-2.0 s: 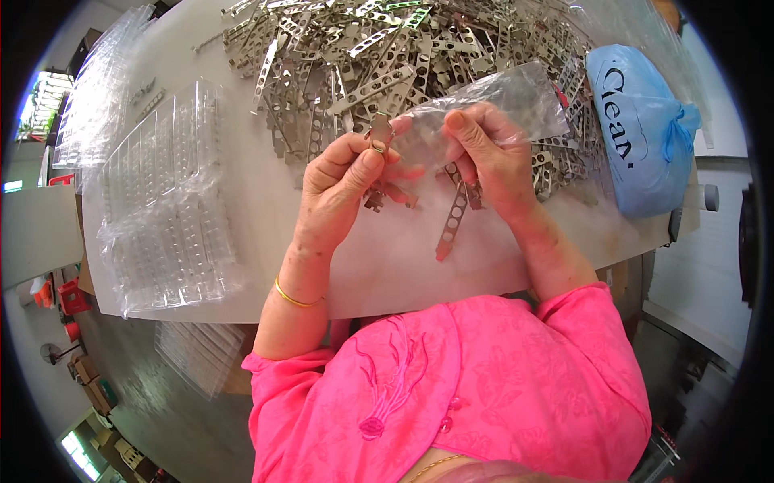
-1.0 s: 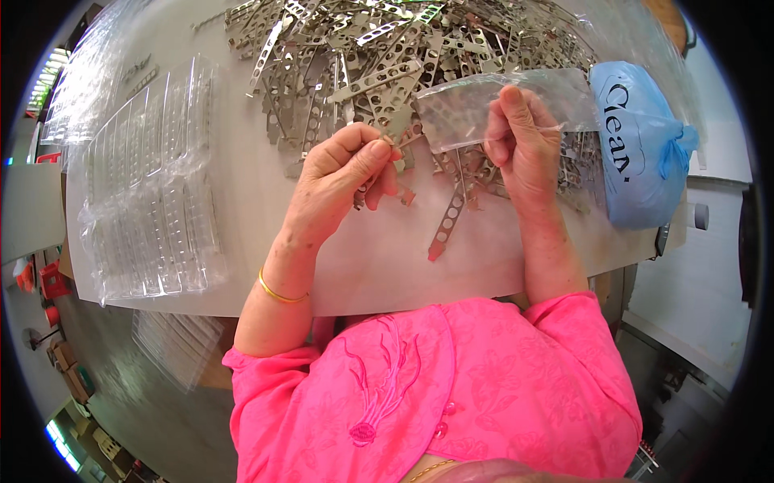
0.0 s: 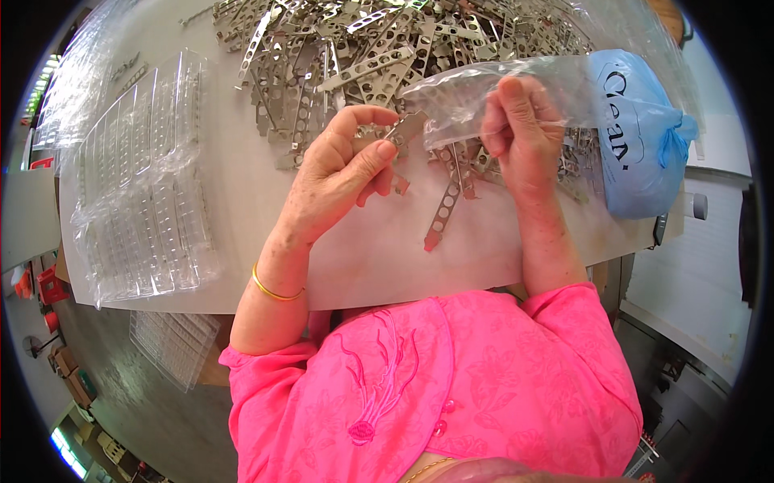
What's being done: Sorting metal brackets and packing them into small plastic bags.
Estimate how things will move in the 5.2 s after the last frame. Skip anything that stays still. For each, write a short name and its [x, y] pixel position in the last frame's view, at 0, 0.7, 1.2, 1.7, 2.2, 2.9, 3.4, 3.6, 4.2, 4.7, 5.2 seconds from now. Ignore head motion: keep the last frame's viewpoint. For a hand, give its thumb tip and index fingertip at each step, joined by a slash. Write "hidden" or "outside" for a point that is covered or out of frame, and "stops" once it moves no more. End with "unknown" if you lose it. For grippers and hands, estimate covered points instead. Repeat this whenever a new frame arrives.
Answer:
perforated metal bracket: [394, 134] [390, 130] [385, 125] [385, 124] [390, 128] [405, 147] [412, 146] [399, 144] [401, 152] [417, 144] [396, 144]
small clear plastic bag: [505, 97] [500, 99] [504, 98] [505, 99] [496, 102] [474, 164] [477, 144] [484, 103] [480, 110] [452, 111] [427, 119]
left hand: [394, 144]/[394, 124] [393, 144]/[394, 122] [386, 134]/[385, 115] [382, 132]/[382, 113] [390, 138]/[390, 115] [409, 161]/[407, 137] [405, 154]/[403, 145] [392, 156]/[394, 150] [389, 167]/[396, 148] [406, 149]/[411, 153] [379, 167]/[395, 153]
right hand: [514, 84]/[501, 101] [497, 89]/[488, 105] [508, 86]/[495, 100] [506, 86]/[494, 102] [494, 90]/[487, 106] [422, 150]/[429, 147] [412, 164]/[426, 168] [422, 156]/[416, 135] [417, 158]/[404, 121] [402, 192]/[390, 126] [413, 166]/[402, 99]

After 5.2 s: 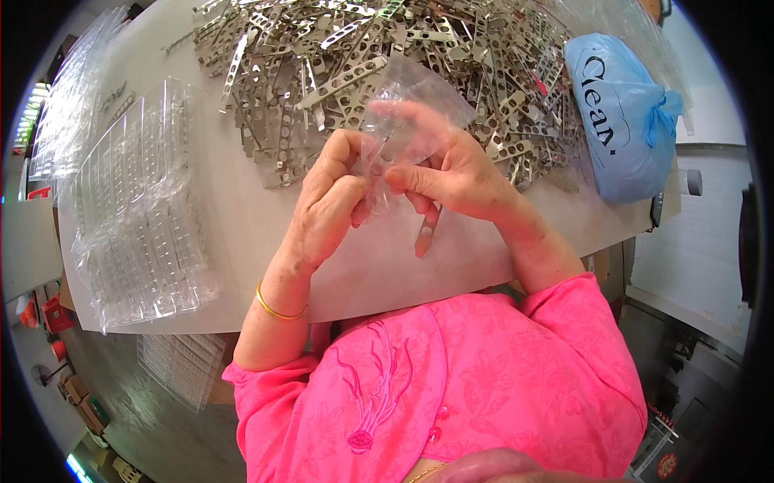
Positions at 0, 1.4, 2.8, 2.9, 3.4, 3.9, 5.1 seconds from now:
perforated metal bracket: [377, 155] [389, 152] [389, 143] [392, 149] [382, 135] [401, 125] [398, 135]
small clear plastic bag: [405, 127] [403, 150] [396, 145] [394, 149] [384, 134] [392, 125] [394, 138]
left hand: [363, 178]/[377, 164] [379, 163]/[383, 160] [369, 149]/[353, 140] [368, 149]/[355, 142] [321, 131]/[320, 129] [343, 152]/[338, 152] [337, 158]/[345, 156]
right hand: [395, 175]/[380, 109] [394, 180]/[377, 121] [414, 165]/[427, 143] [411, 168]/[418, 148] [432, 154]/[449, 132] [456, 116]/[455, 115] [465, 100]/[460, 108]

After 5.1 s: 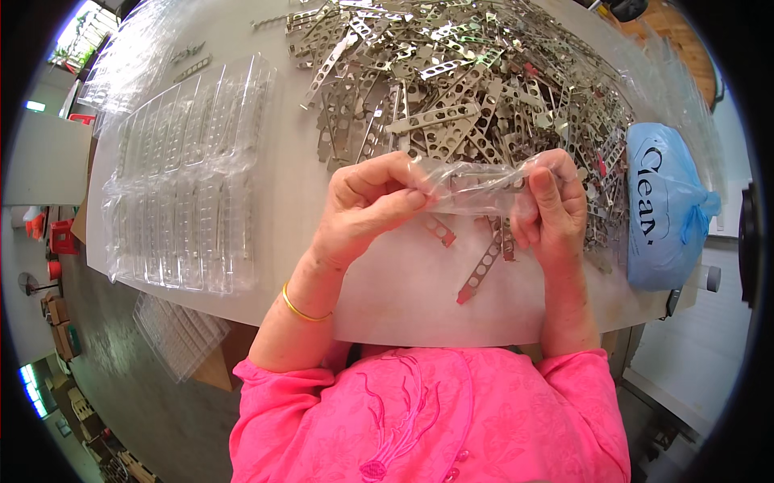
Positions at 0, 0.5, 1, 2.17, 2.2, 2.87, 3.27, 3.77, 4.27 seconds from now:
perforated metal bracket: [481, 186] [485, 180] [485, 181] [467, 208] [458, 211] [172, 118] [77, 150] [121, 132] hidden
small clear plastic bag: [476, 188] [472, 177] [471, 176] [473, 204] [468, 210] [174, 123] [77, 150] [121, 132] hidden
left hand: [422, 192]/[429, 192] [414, 185]/[425, 188] [404, 157]/[421, 164] [455, 219]/[452, 201] [455, 222]/[450, 208] [167, 147]/[171, 143] [89, 163]/[86, 168] [122, 152]/[118, 152] [128, 156]/[127, 155]
right hand: [545, 170]/[538, 175] [549, 161]/[536, 169] [549, 169]/[533, 171] [493, 191]/[494, 188] [490, 195]/[492, 191] [492, 228]/[494, 206] [519, 210]/[516, 200] stops

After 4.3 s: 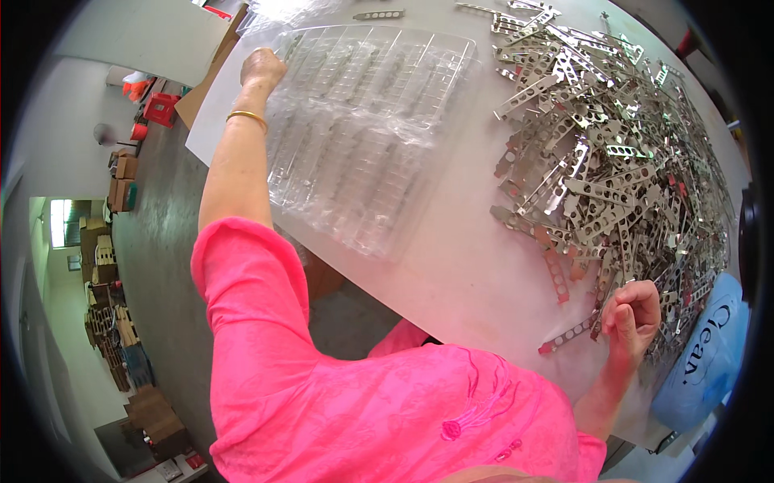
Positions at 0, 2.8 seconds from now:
left hand: [279, 65]/[277, 62] [507, 315]/[485, 323]

